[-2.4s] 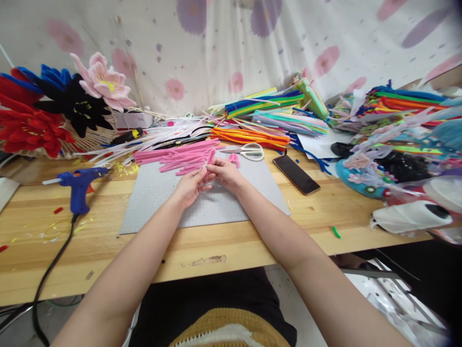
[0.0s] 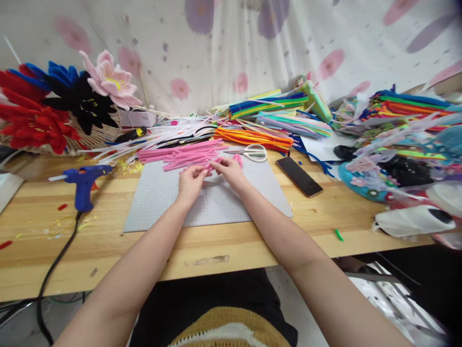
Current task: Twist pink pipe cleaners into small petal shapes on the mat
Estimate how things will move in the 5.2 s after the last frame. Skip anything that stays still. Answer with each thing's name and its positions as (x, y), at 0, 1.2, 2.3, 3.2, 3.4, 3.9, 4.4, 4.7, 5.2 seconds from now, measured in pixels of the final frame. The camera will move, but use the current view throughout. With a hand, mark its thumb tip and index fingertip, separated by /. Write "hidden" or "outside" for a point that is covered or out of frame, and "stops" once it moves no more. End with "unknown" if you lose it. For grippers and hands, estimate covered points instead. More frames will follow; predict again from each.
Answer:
folded pink pipe cleaner petal: (214, 166) (215, 169) (204, 163) (199, 161) (207, 165) (212, 169) (212, 168) stops
left hand: (210, 169)/(209, 169) (219, 174)/(216, 176) (208, 169)/(206, 173) (206, 168)/(202, 172) (213, 173)/(209, 176) (213, 173)/(213, 177) stops
right hand: (209, 163)/(213, 167) (210, 164)/(213, 168) (207, 171)/(209, 175) stops

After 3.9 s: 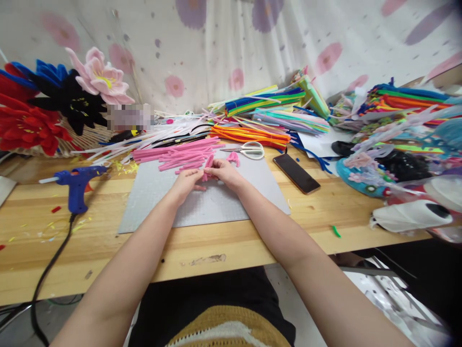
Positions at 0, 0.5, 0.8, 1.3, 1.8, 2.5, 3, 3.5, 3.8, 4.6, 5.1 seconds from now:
left hand: (209, 171)/(208, 176) (205, 173)/(210, 175) (207, 174)/(209, 177) (209, 173)/(212, 175) (210, 176)/(206, 176) (200, 164)/(197, 163) (204, 168)/(201, 166) (209, 173)/(208, 177) (207, 173)/(208, 175) (206, 178)/(205, 182) (206, 173)/(202, 170)
right hand: (199, 170)/(207, 171) (203, 169)/(206, 169) (202, 170)/(206, 171) (202, 168)/(208, 168) (200, 171)/(208, 172) (204, 161)/(213, 165) (200, 162)/(209, 167) (200, 168)/(207, 170) (200, 168)/(206, 170) (200, 172)/(208, 173) (198, 179)/(202, 179)

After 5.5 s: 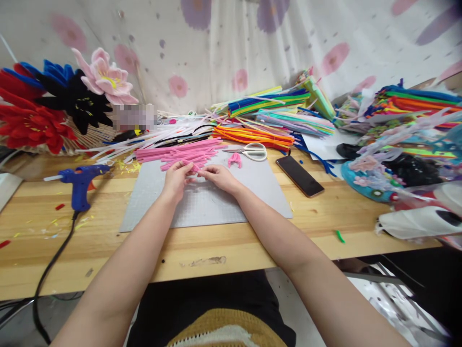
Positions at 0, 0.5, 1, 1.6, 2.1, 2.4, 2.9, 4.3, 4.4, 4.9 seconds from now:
left hand: (196, 163)/(190, 166) (200, 162)/(193, 167) (202, 169)/(201, 169) (204, 166)/(198, 169) (206, 169)/(204, 170) (205, 170)/(203, 170) (198, 174)/(202, 165) (201, 172)/(201, 164) stops

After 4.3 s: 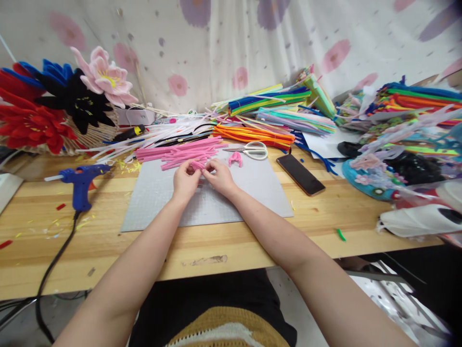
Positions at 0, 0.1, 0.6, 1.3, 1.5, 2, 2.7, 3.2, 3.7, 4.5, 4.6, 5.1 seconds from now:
left hand: (201, 171)/(201, 163) (201, 172)/(200, 161) (202, 168)/(200, 161) (202, 168)/(199, 163) (202, 168)/(199, 163) (202, 168)/(192, 163) (205, 169)/(200, 171) (204, 165)/(197, 170) (204, 163)/(199, 169) (202, 162)/(196, 165) (206, 163)/(200, 166) (211, 164)/(203, 168)
right hand: (203, 170)/(204, 173) (204, 170)/(205, 173) (202, 170)/(205, 173) (201, 170)/(204, 173) (203, 168)/(205, 172) (204, 168)/(205, 171) (199, 180)/(200, 181) (195, 177)/(197, 180) (197, 172)/(197, 177) (203, 167)/(204, 175) stops

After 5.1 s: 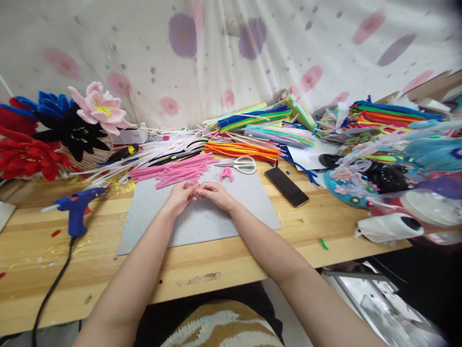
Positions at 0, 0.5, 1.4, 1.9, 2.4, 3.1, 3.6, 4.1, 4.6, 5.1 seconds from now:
folded pink pipe cleaner petal: (196, 190) (202, 191) (201, 182) (196, 191) (189, 192) (188, 189) (190, 189) (189, 190) (190, 187) (186, 189)
left hand: (203, 184)/(196, 187) (199, 188)/(195, 196) (202, 186)/(199, 192) (199, 186)/(194, 193) (186, 183)/(181, 190) (196, 184)/(193, 188) (195, 181)/(195, 186) (193, 180)/(191, 190) (196, 185)/(194, 189) (185, 180)/(186, 185)
right hand: (196, 191)/(199, 196) (208, 182)/(212, 186) (193, 182)/(204, 171) (191, 184)/(195, 176) (194, 195)/(193, 196) (188, 198)/(189, 199) (188, 193)/(191, 196) (190, 195)/(191, 197) (191, 194)/(191, 194) (189, 198)/(190, 198)

